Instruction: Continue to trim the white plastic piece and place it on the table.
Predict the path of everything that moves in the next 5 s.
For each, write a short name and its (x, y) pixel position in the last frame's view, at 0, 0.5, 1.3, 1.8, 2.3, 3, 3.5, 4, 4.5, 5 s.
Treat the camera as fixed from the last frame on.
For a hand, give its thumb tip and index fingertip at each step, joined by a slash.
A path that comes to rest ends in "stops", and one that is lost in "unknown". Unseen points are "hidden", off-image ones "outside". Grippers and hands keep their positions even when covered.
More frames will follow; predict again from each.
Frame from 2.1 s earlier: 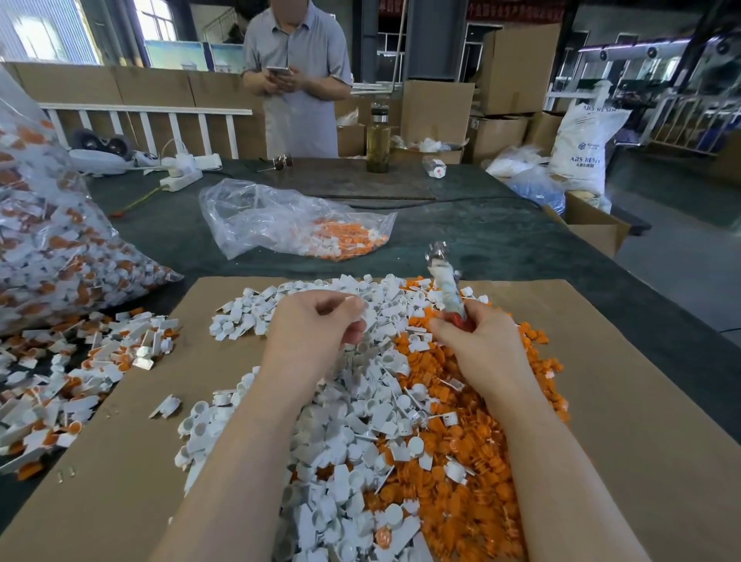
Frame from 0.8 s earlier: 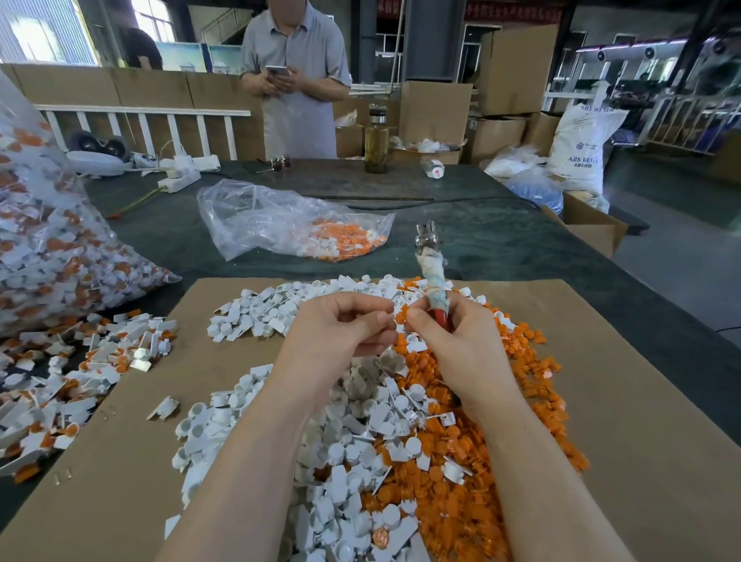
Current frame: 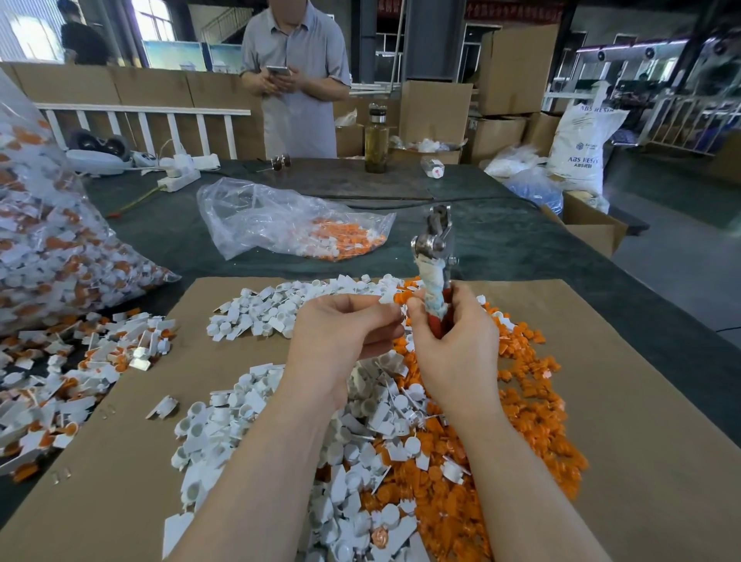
metal pliers with taped red handle: (433, 277) (433, 273) (420, 275) (424, 279) (399, 308) (387, 318) (435, 301) (470, 319) (459, 326) (449, 316)
white plastic clip piece: (388, 300) (391, 298) (389, 301) (364, 288) (346, 282) (341, 281) hidden hidden hidden hidden
orange plastic cap: (403, 297) (404, 297) (403, 300) (373, 291) (359, 280) (351, 280) hidden hidden hidden hidden
left hand: (399, 309)/(392, 309) (399, 309)/(395, 307) (401, 302)/(396, 307) (370, 294)/(366, 299) (354, 285)/(352, 286) (348, 284)/(346, 288) (183, 335)/(185, 330) (181, 339)/(171, 320) (230, 352)/(241, 338) (241, 345)/(242, 345)
right hand: (406, 298)/(420, 304) (406, 298)/(422, 317) (399, 302)/(411, 316) (403, 327)/(398, 317) (388, 360)/(388, 348) (386, 356)/(384, 358) (438, 332)/(447, 337) (475, 347)/(490, 352) (468, 350)/(482, 354) (461, 336)/(473, 345)

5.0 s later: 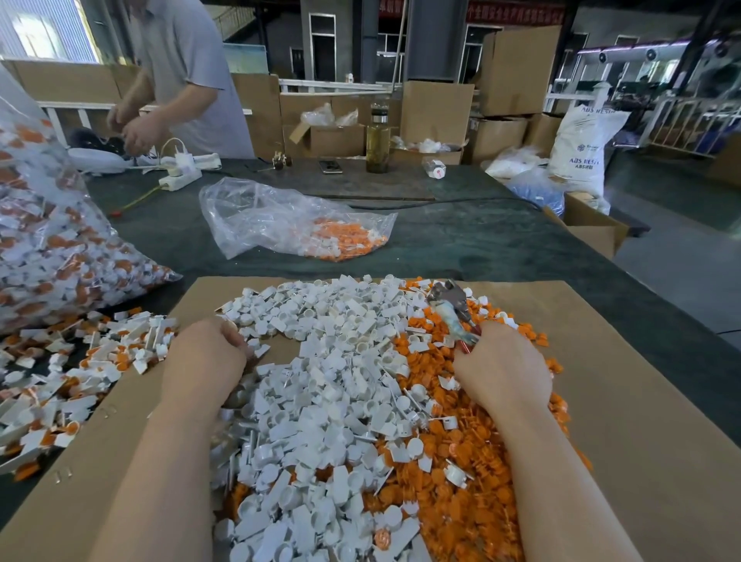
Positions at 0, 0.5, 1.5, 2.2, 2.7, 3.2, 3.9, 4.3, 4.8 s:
metal pliers with taped red handle: (450, 317) (443, 279) (440, 273) (441, 275) (424, 276) (423, 293) (434, 275) (412, 306) (399, 316)
white plastic clip piece: (251, 345) (365, 315) (390, 299) (401, 298) (390, 300) (368, 289) (393, 302) (360, 288) (353, 284)
orange plastic cap: hidden (428, 309) (406, 301) (413, 298) (402, 302) (379, 292) (404, 303) (373, 290) (364, 285)
left hand: (242, 346)/(244, 346) (375, 308)/(363, 301) (400, 305)/(391, 303) (412, 303)/(407, 301) (398, 298)/(393, 301) (373, 292)/(370, 294) (398, 300)/(396, 301) (365, 290)/(365, 292) (361, 286)/(361, 288)
right hand: (462, 338)/(475, 347) (421, 308)/(427, 319) (410, 298)/(418, 304) (414, 297)/(428, 316) (405, 307)/(410, 319) (404, 335)/(404, 331) (405, 300)/(420, 323) (398, 349)/(416, 345) (395, 358)/(392, 356)

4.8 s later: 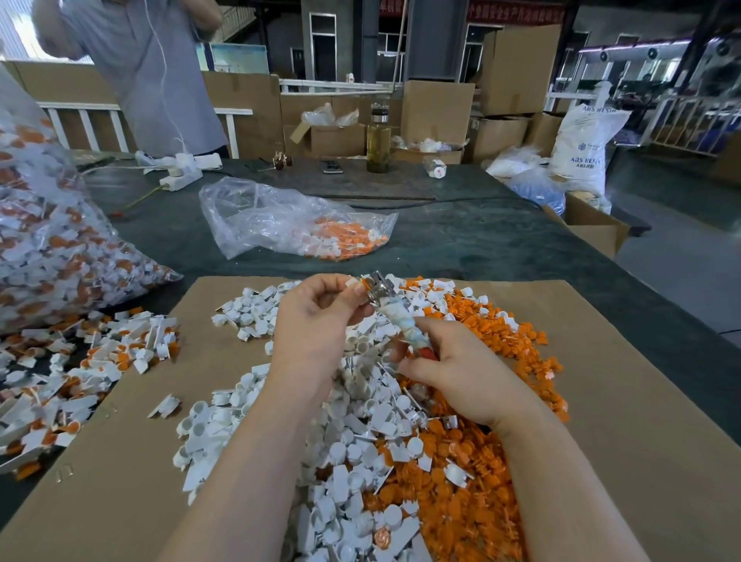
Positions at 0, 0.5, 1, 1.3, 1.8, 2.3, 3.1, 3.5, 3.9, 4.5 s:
metal pliers with taped red handle: (399, 315) (402, 309) (433, 308) (447, 310) (454, 331) (449, 331) (449, 281) (444, 276) (436, 280) (431, 278)
white plastic clip piece: (353, 283) (308, 281) hidden hidden hidden hidden hidden hidden hidden hidden
orange plastic cap: (364, 284) (321, 281) hidden hidden hidden hidden hidden hidden hidden hidden
white plastic clip piece: hidden hidden hidden hidden hidden (278, 317) (384, 320) (385, 310) (395, 303) (396, 303)
orange plastic cap: hidden hidden hidden hidden hidden hidden (415, 322) (407, 311) (409, 303) (409, 302)
left hand: (361, 285)/(361, 287) (314, 283)/(311, 278) (157, 350)/(160, 349) (216, 327)/(228, 318) (278, 352)/(274, 351) (292, 312)/(298, 307) (397, 331)/(392, 323) (396, 317)/(388, 313) (404, 313)/(396, 307) (409, 308)/(404, 304)
right hand: (395, 357)/(393, 355) (397, 345)/(408, 345) (434, 339)/(443, 344) (454, 339)/(463, 346) (467, 353)/(479, 355) (468, 355)/(479, 360) (418, 317)/(429, 315) (412, 304)/(415, 305) (409, 302)/(418, 299) (407, 304)/(416, 308)

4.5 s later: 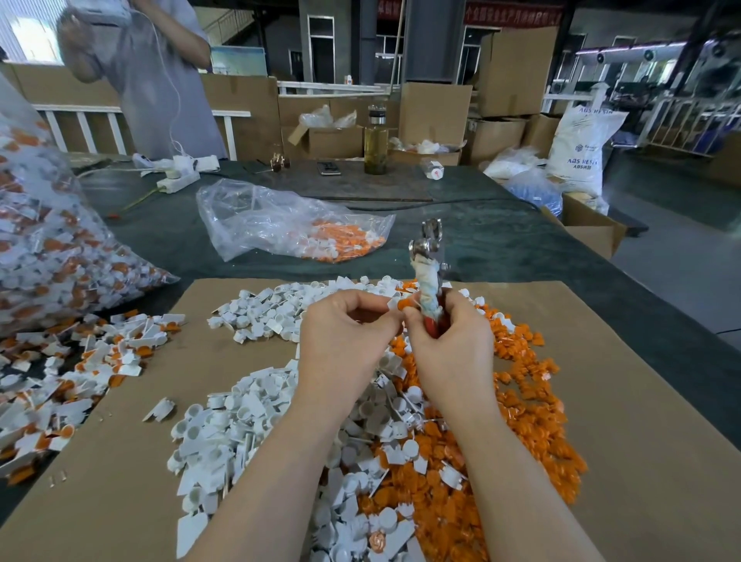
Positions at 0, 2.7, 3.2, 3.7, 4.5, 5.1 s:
metal pliers with taped red handle: (427, 279) (444, 312) (443, 331) (440, 333) (435, 295) (442, 280)
white plastic clip piece: hidden hidden hidden hidden (343, 320) (372, 303)
left hand: (405, 310)/(400, 305) (200, 333)/(189, 319) (310, 342)/(315, 333) (306, 346)/(317, 332) (336, 323)/(342, 308) (384, 309)/(368, 305)
right hand: (404, 305)/(412, 310) (452, 335)/(457, 326) (454, 362)/(465, 353) (451, 362)/(463, 360) (426, 319)/(435, 317) (406, 304)/(407, 306)

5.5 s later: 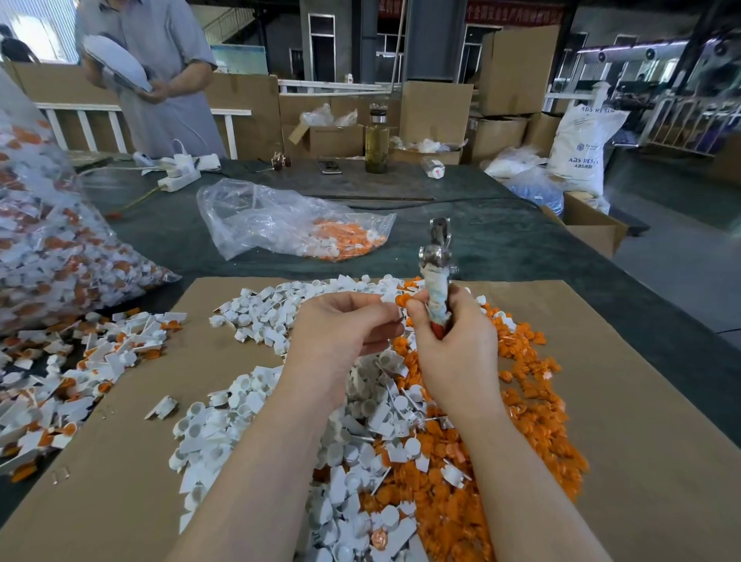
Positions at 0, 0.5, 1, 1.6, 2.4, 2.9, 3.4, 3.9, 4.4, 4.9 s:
metal pliers with taped red handle: (437, 283) (432, 283) (417, 286) (409, 308) (394, 317) (430, 304) (448, 313) (436, 329) (437, 335) (439, 314)
white plastic clip piece: (389, 300) (394, 298) (393, 302) (362, 289) (349, 283) (191, 326) hidden hidden hidden hidden
orange plastic cap: (403, 300) (406, 298) (404, 302) (374, 290) (361, 283) (178, 326) hidden hidden hidden hidden
left hand: (400, 311)/(393, 310) (403, 307)/(398, 305) (402, 303)/(395, 311) (369, 290)/(366, 294) (358, 288)/(358, 289) (187, 329)/(198, 318) (194, 316)/(199, 309) (273, 348)/(288, 329) (284, 349)/(284, 343) (311, 317)/(311, 319)
right hand: (406, 298)/(416, 302) (404, 302)/(417, 305) (400, 311)/(410, 316) (396, 345)/(405, 343) (395, 352)/(389, 352) (426, 330)/(434, 326) (458, 342)/(467, 333) (449, 355)/(458, 345) (446, 358)/(458, 354) (444, 337)/(456, 339)

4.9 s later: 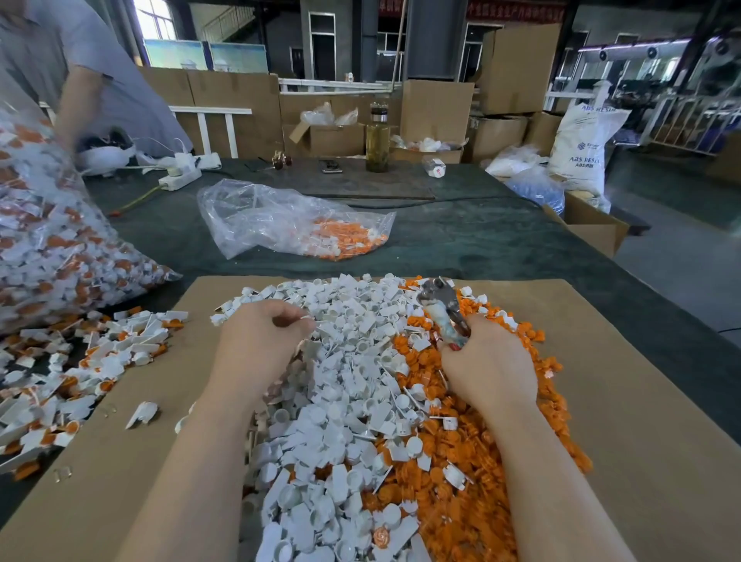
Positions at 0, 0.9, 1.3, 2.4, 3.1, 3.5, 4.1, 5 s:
metal pliers with taped red handle: (441, 313) (453, 279) (425, 289) (438, 284) (450, 280) (548, 293) (561, 322) (435, 324)
white plastic clip piece: (307, 319) (383, 320) (381, 314) (391, 303) (384, 302) (377, 302) stops
orange plastic cap: hidden (415, 299) (404, 315) (405, 303) (413, 301) hidden hidden hidden
left hand: (313, 316)/(313, 318) (398, 332)/(400, 301) (406, 328)/(393, 306) (401, 315)/(392, 308) (394, 313)/(382, 305) (385, 316)/(376, 304) (379, 315)/(367, 307) (380, 317)/(371, 310)
right hand: (446, 336)/(458, 338) (420, 296)/(420, 294) (401, 315)/(401, 310) (410, 299)/(417, 299) (419, 298)/(422, 299) (542, 319)/(554, 313) (550, 357)/(562, 358) (431, 338)/(446, 337)

